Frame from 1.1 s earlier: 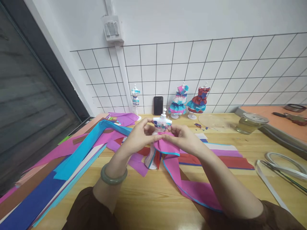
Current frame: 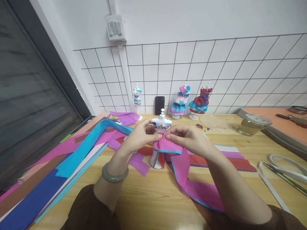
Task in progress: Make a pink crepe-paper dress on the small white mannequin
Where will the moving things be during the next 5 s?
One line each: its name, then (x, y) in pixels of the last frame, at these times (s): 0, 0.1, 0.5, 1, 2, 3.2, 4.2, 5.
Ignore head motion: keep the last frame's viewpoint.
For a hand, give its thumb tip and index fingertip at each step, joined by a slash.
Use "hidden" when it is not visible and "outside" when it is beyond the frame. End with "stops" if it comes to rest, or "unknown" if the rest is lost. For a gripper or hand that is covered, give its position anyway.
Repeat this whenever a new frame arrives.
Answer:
small white mannequin with long striped paper skirt: (160, 141) (160, 141) (161, 141) (162, 143) (153, 142) (158, 143) (160, 141) (160, 141)
pink crepe-paper strip with blue edge: (181, 169) (182, 169) (185, 168) (185, 169) (178, 175) (186, 160) (188, 160) (188, 160)
left hand: (164, 136)/(162, 125) (165, 137)/(162, 125) (166, 139)/(165, 127) (169, 137)/(166, 128) (156, 124)/(154, 122) (163, 132)/(163, 120) (165, 136)/(165, 122) (165, 140)/(165, 121)
right hand: (166, 137)/(165, 139) (165, 138)/(166, 139) (166, 138)/(170, 140) (165, 139)/(169, 141) (157, 147)/(154, 148) (162, 140)/(167, 138) (166, 138)/(168, 141) (170, 138)/(168, 141)

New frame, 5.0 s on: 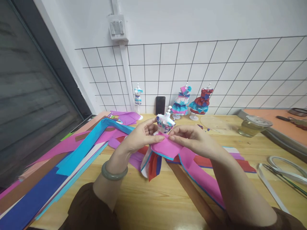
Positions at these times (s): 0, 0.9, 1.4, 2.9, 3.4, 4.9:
pink crepe-paper strip with blue edge: (189, 160) (187, 159) (186, 158) (182, 171) (179, 158) (196, 165)
left hand: (166, 139)/(166, 121) (166, 138)/(166, 121) (166, 139)/(167, 122) (159, 126)/(156, 118) (160, 132)/(161, 122) (163, 135)/(165, 130)
right hand: (170, 138)/(169, 141) (167, 140)/(168, 143) (167, 137)/(171, 141) (160, 145)/(156, 148) (167, 131)/(164, 130) (167, 137)/(171, 142)

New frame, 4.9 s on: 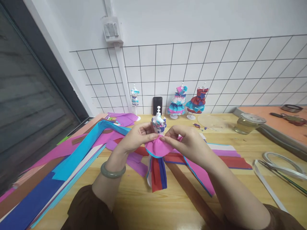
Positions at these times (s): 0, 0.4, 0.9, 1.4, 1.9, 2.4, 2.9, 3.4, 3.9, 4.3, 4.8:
small white mannequin with long striped paper skirt: (158, 144) (155, 144) (152, 150) (154, 147) (156, 144) (156, 144) (158, 144) stops
pink crepe-paper strip with blue edge: (192, 165) (153, 146) (146, 147) (155, 148) (185, 161) (187, 163) (194, 168) (195, 167) (192, 162) (190, 160) (190, 159)
left hand: (160, 136)/(162, 130) (154, 132)/(157, 123) (146, 130)/(154, 122) (151, 131)/(155, 122) (157, 136)/(159, 127) (158, 136)/(160, 128) (161, 134)/(164, 127) (164, 140)/(165, 129) (162, 139)/(162, 127) (163, 140)/(164, 124) (162, 140)/(164, 125)
right hand: (163, 137)/(167, 142) (162, 144)/(157, 141) (155, 157)/(149, 141) (159, 147)/(156, 141) (166, 138)/(168, 146) (164, 141)/(166, 146) (165, 137)/(171, 146) (166, 137)/(169, 143) (166, 139)/(168, 143) (167, 143)/(167, 148) (165, 139)/(169, 145)

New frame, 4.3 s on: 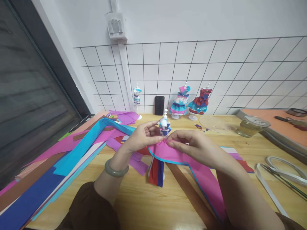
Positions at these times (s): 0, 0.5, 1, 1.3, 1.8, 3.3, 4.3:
pink crepe-paper strip with blue edge: (192, 161) (192, 160) (192, 161) (192, 161) (192, 163) (186, 162) (185, 162)

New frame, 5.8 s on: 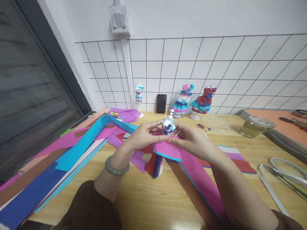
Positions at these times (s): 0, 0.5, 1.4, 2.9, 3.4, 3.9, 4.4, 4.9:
pink crepe-paper strip with blue edge: (187, 160) (185, 157) (183, 153) (178, 153) (178, 153) (179, 153) (179, 152) (179, 156)
left hand: (170, 141)/(173, 124) (169, 137)/(169, 126) (166, 134)/(168, 129) (160, 134)/(164, 131) (161, 134)/(166, 127) (167, 133)/(164, 130) (164, 131)/(165, 129) (161, 133)/(164, 128)
right hand: (167, 139)/(168, 137) (165, 135)/(169, 133) (169, 135)/(166, 134) (165, 135)/(165, 140) (165, 134)/(167, 140) (165, 133)/(168, 140) (166, 134)/(168, 141) (166, 141)/(165, 147)

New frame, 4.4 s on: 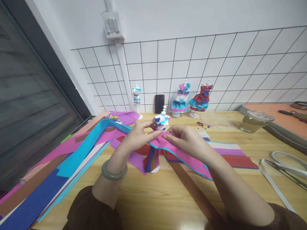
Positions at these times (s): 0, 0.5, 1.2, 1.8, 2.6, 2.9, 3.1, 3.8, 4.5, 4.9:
small white mannequin with long striped paper skirt: (158, 138) (158, 138) (159, 139) (160, 140) (155, 143) (156, 148) (156, 149) (157, 144) stops
pink crepe-paper strip with blue edge: (177, 151) (178, 155) (178, 151) (176, 151) (160, 134) (157, 135) (155, 136) (165, 143) stops
left hand: (162, 132)/(163, 129) (159, 134)/(162, 129) (160, 136)/(164, 129) (162, 136)/(165, 130) (158, 125)/(154, 127) (159, 126)/(154, 129) (160, 126)/(157, 126) (161, 132)/(161, 128) (161, 136)/(161, 127) (161, 137)/(161, 125)
right hand: (164, 135)/(167, 141) (164, 141)/(164, 148) (162, 136)/(167, 143) (162, 137)/(173, 143) (161, 140)/(153, 134) (160, 145)/(155, 146) (160, 147)/(154, 149) (165, 130)/(163, 134) (161, 140)/(169, 145) (163, 139)/(170, 144)

